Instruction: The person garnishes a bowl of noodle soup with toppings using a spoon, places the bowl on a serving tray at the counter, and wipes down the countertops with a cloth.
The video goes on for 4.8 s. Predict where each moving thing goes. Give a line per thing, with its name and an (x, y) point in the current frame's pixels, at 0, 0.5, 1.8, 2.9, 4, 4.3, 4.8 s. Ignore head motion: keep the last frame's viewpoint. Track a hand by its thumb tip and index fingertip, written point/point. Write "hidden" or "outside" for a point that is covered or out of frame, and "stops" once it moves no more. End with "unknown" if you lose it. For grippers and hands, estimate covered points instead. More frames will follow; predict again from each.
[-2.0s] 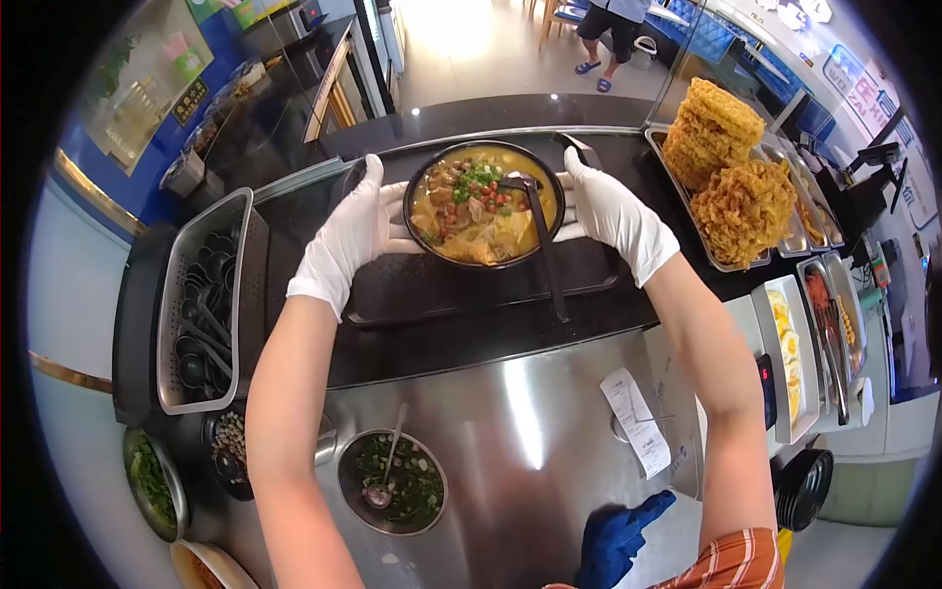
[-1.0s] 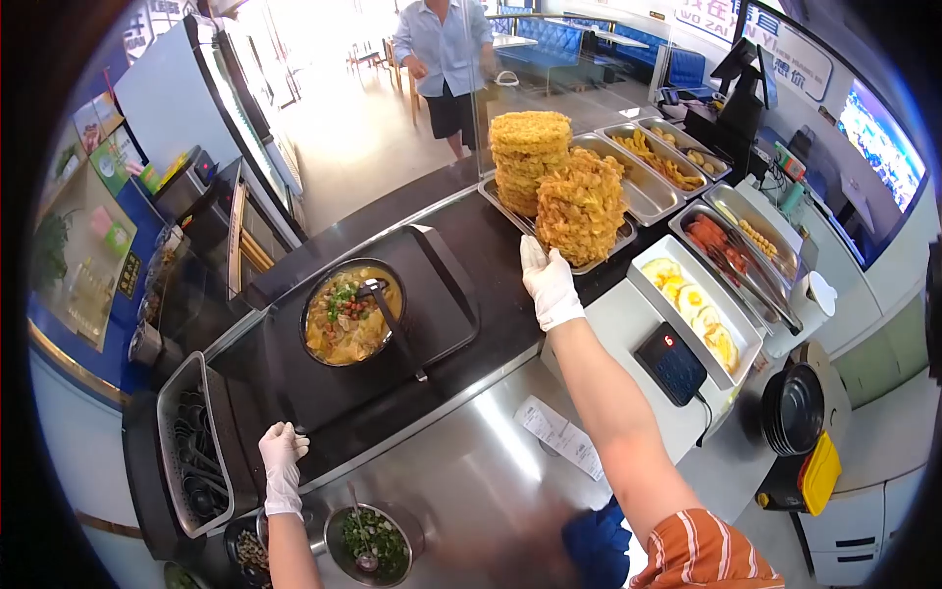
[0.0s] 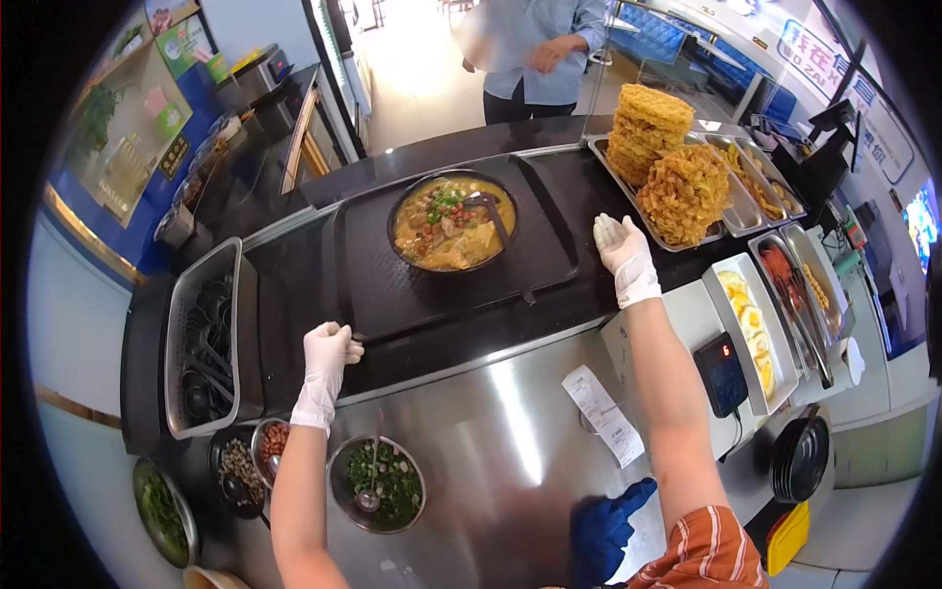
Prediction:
blue cloth: (605, 533) (605, 533) (605, 533) (554, 564) (477, 397) (482, 554) (382, 459)
steel pot of chopped green onions: (377, 483) (377, 483) (377, 483) (377, 483) (381, 481) (378, 511) outside
left hand: (349, 325)/(349, 336) (353, 323)/(357, 333) outside (553, 586)/(550, 581) (355, 508)/(344, 494) (356, 544)/(333, 519) outside
right hand: (634, 217)/(612, 216) (627, 244)/(611, 244) outside/(485, 588) (565, 575)/(573, 563) (483, 420)/(470, 396) (501, 561)/(483, 556) (391, 471)/(370, 457)

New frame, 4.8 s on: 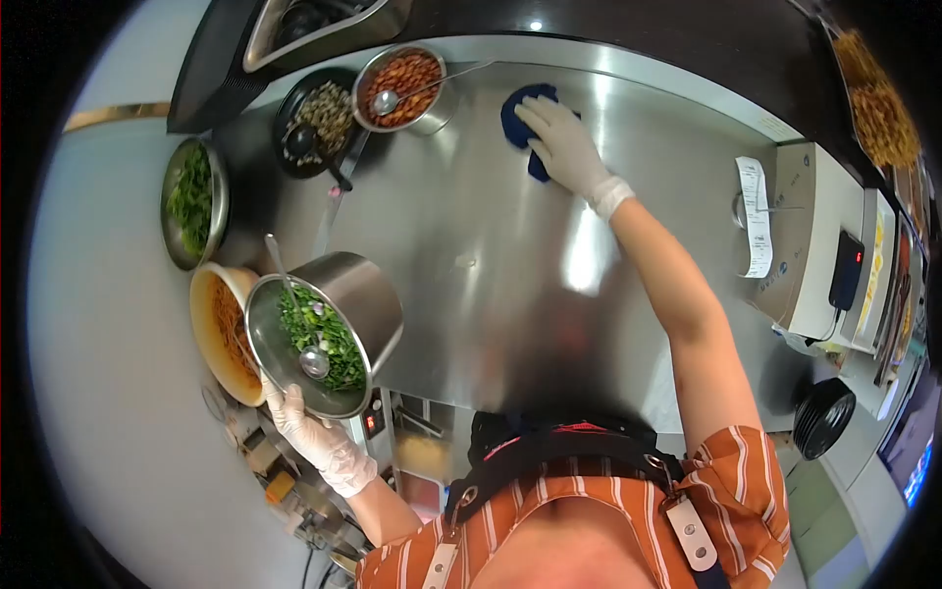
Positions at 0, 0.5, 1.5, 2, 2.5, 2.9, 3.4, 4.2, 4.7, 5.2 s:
blue cloth: (531, 124) (445, 291) (453, 319) (448, 196) (438, 239) (325, 352) (613, 168) (686, 162) (516, 355) (754, 388)
steel pot of chopped green onions: (324, 336) (323, 348) (378, 373) (307, 418) (296, 419) (297, 446) (312, 381) (526, 141) (531, 101) (531, 101)
left hand: (294, 385)/(267, 356) (308, 385)/(286, 353) (359, 401)/(339, 378) (304, 451)/(282, 430) (292, 455)/(273, 433) (296, 481)/(276, 461) (291, 419)/(271, 386) (482, 166)/(471, 134) (448, 177)/(439, 165) (361, 325)/(367, 308)
right hand: (536, 140)/(524, 112) (466, 306)/(435, 292) (473, 328)/(446, 294) (460, 184)/(453, 151) (458, 235)/(444, 212) (358, 367)/(345, 354) (594, 196)/(597, 157) (649, 173)/(671, 133) (506, 372)/(490, 346) (746, 374)/(767, 369)

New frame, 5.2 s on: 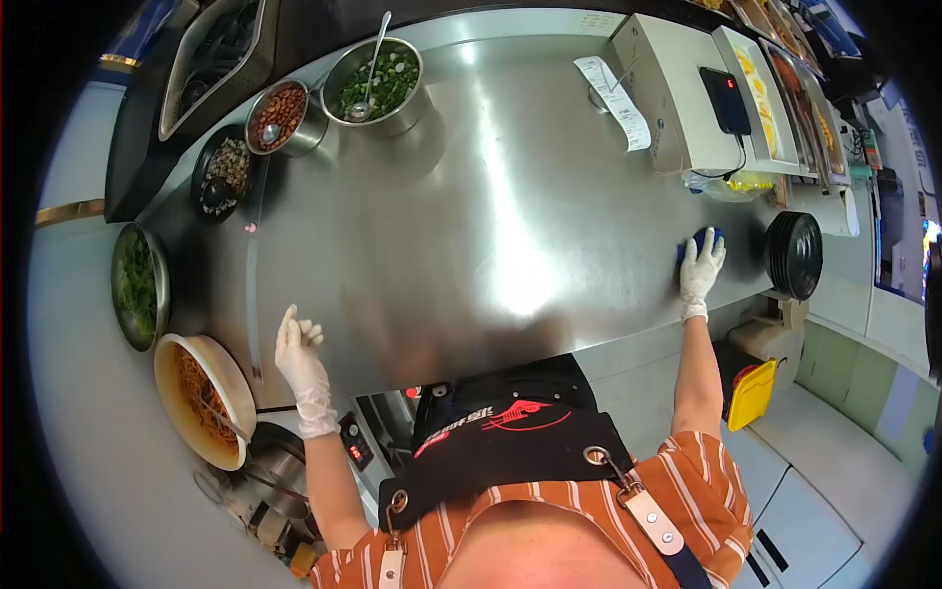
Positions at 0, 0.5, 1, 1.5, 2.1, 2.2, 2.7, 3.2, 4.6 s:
blue cloth: (699, 247) (453, 347) (707, 220) (734, 271) (732, 261) (737, 244) (532, 419) (496, 320) (735, 362)
left hand: (291, 319)/(294, 305) (309, 304)/(314, 286) (445, 343)/(445, 327) (441, 422)/(438, 405) (413, 437)/(416, 422) (417, 441)/(420, 427) (408, 447)/(412, 431) (382, 503)/(384, 489) (691, 383)/(693, 378)
right hand: (684, 239)/(702, 224) (468, 374)/(450, 358) (704, 232)/(702, 214) (725, 271)/(737, 252) (729, 269)/(736, 250) (736, 241)/(743, 224) (562, 402)/(545, 393) (515, 329)/(496, 316) (754, 356)/(748, 349)

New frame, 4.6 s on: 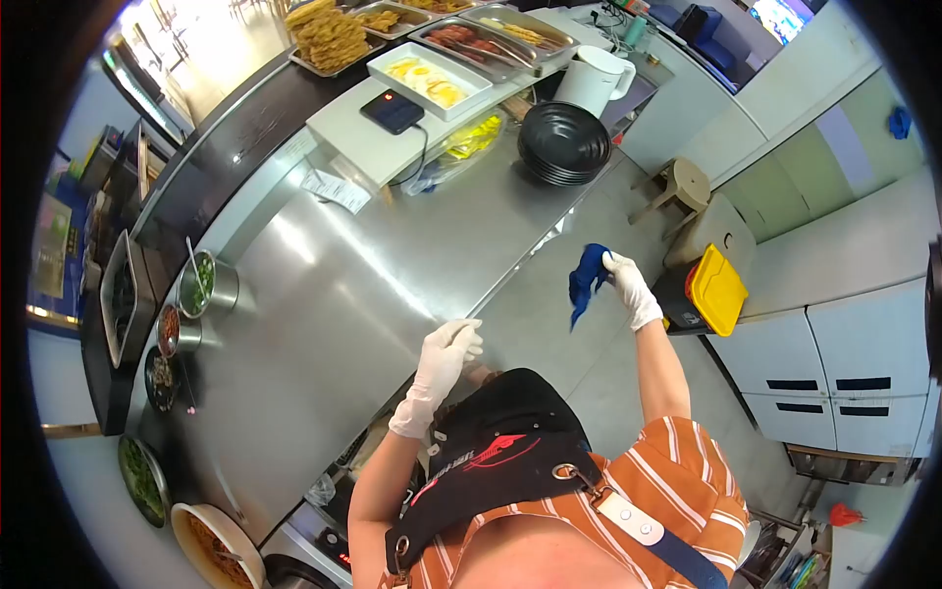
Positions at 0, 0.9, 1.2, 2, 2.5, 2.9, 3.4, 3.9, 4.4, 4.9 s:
blue cloth: (587, 278) (474, 320) (384, 423) (191, 204) (262, 148) (195, 195) (256, 144) (210, 165) (154, 254) (212, 175)
left hand: (467, 331)/(477, 326) (471, 320)/(477, 307) (367, 443)/(362, 428) (168, 221)/(170, 210) (165, 225)/(159, 214) (150, 341)/(153, 336) (153, 334)/(156, 329) (155, 363)/(160, 360) (163, 368)/(168, 364) (153, 368)/(157, 363)
right hand: (599, 256)/(591, 256) (492, 327)/(461, 306) (420, 393)/(414, 382) (208, 143)/(210, 139) (250, 117)/(277, 92) (177, 196)/(182, 185) (250, 134)/(242, 129) (192, 159)/(201, 144) (149, 270)/(143, 256) (207, 174)/(200, 167)

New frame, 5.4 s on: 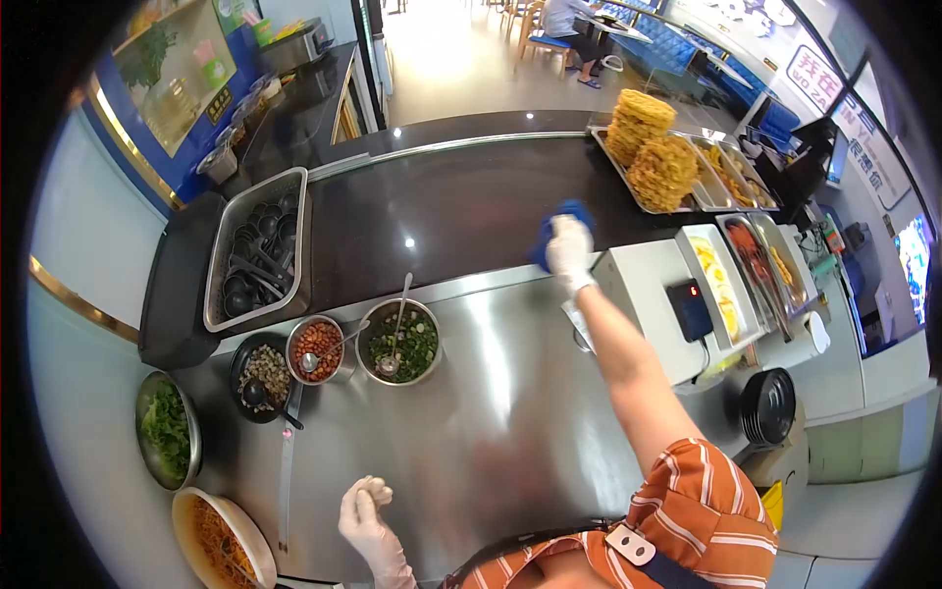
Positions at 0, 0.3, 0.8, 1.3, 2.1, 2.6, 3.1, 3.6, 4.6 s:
blue cloth: (558, 236) (491, 363) (554, 557) outside outside (484, 588) (456, 526) (491, 532) hidden
left hand: (360, 490)/(370, 480) (448, 470)/(434, 450) (526, 564)/(527, 555) outside outside (424, 582)/(419, 576) (431, 498)/(412, 479) (493, 538)/(477, 520) (761, 580)/(763, 573)
right hand: (557, 234)/(556, 228) (500, 357)/(481, 338) (580, 558)/(568, 521) outside outside (554, 534)/(553, 536) (481, 512)/(480, 482) (594, 566)/(606, 544) outside

